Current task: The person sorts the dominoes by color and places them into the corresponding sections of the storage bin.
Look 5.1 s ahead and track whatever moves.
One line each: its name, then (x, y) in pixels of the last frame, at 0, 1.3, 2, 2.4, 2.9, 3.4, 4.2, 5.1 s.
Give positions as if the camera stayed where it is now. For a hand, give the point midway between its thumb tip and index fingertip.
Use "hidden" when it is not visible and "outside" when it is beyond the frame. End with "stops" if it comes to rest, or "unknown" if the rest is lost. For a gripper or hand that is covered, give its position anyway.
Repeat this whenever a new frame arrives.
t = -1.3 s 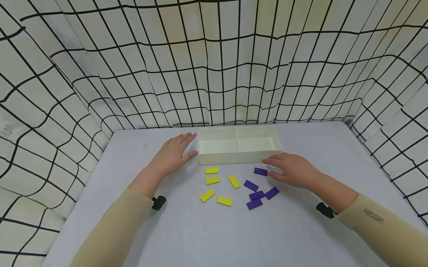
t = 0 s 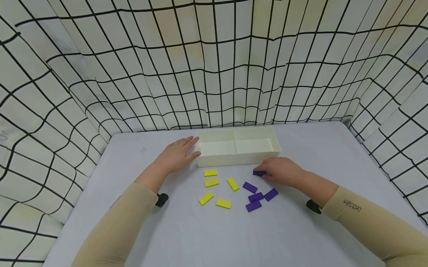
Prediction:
purple domino: (259, 173) (260, 166) (258, 159) (255, 154) (247, 149) (236, 144) (219, 144) (211, 144)
right hand: (251, 175) (254, 169) (253, 162) (249, 157) (240, 152) (229, 147) (212, 145) (205, 145)

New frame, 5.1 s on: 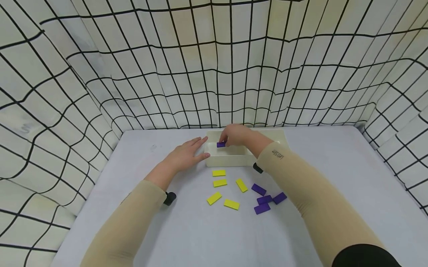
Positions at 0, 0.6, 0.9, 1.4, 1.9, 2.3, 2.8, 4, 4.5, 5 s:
right hand: (214, 145) (214, 146) (214, 147) (214, 147) (212, 145) (217, 147) (232, 160) (246, 185) (246, 190) (248, 191)

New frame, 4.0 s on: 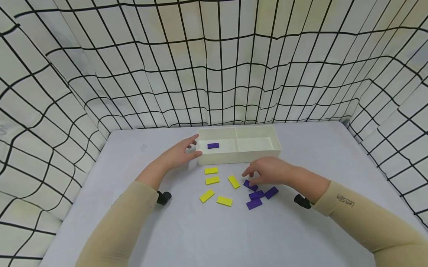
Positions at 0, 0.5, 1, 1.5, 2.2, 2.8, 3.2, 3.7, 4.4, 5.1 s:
purple domino: (251, 185) (249, 185) (250, 184) (250, 184) (251, 181) (249, 165) (245, 154) (235, 145) (225, 141) (225, 142)
right hand: (238, 182) (238, 187) (240, 188) (240, 187) (242, 183) (240, 168) (235, 156) (226, 146) (218, 142) (218, 142)

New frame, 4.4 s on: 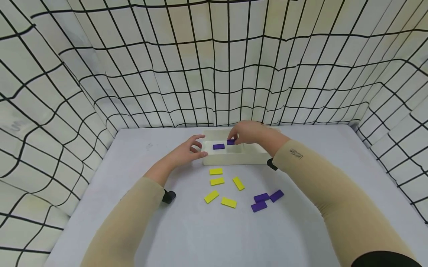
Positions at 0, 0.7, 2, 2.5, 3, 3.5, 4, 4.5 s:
right hand: (223, 143) (224, 143) (216, 145) (217, 144) (230, 158) (244, 180) (249, 192) (250, 198)

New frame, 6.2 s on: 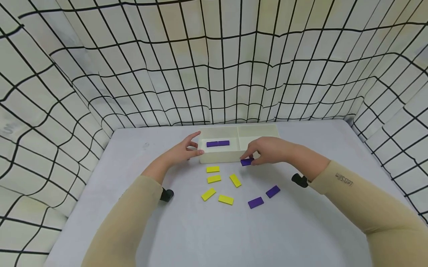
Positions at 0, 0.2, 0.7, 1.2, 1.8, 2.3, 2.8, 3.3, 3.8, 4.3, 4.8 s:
purple domino: (247, 161) (244, 155) (232, 145) (221, 143) (216, 147) stops
right hand: (238, 163) (235, 157) (222, 145) (213, 144) (208, 148) (206, 148) (205, 147) (206, 144) (217, 150) (239, 167) (260, 185)

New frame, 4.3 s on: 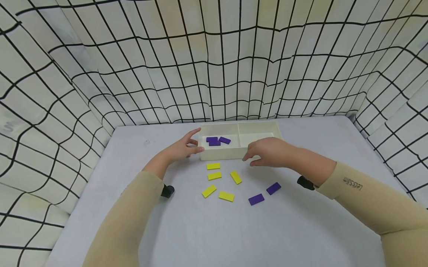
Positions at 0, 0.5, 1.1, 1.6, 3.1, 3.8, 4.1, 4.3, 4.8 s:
purple domino: (274, 188) (274, 188) (273, 188) (272, 188) (259, 156) (235, 141) (226, 141) stops
right hand: (240, 165) (260, 182) (264, 189) (264, 190) (250, 159) (226, 143) (218, 142) stops

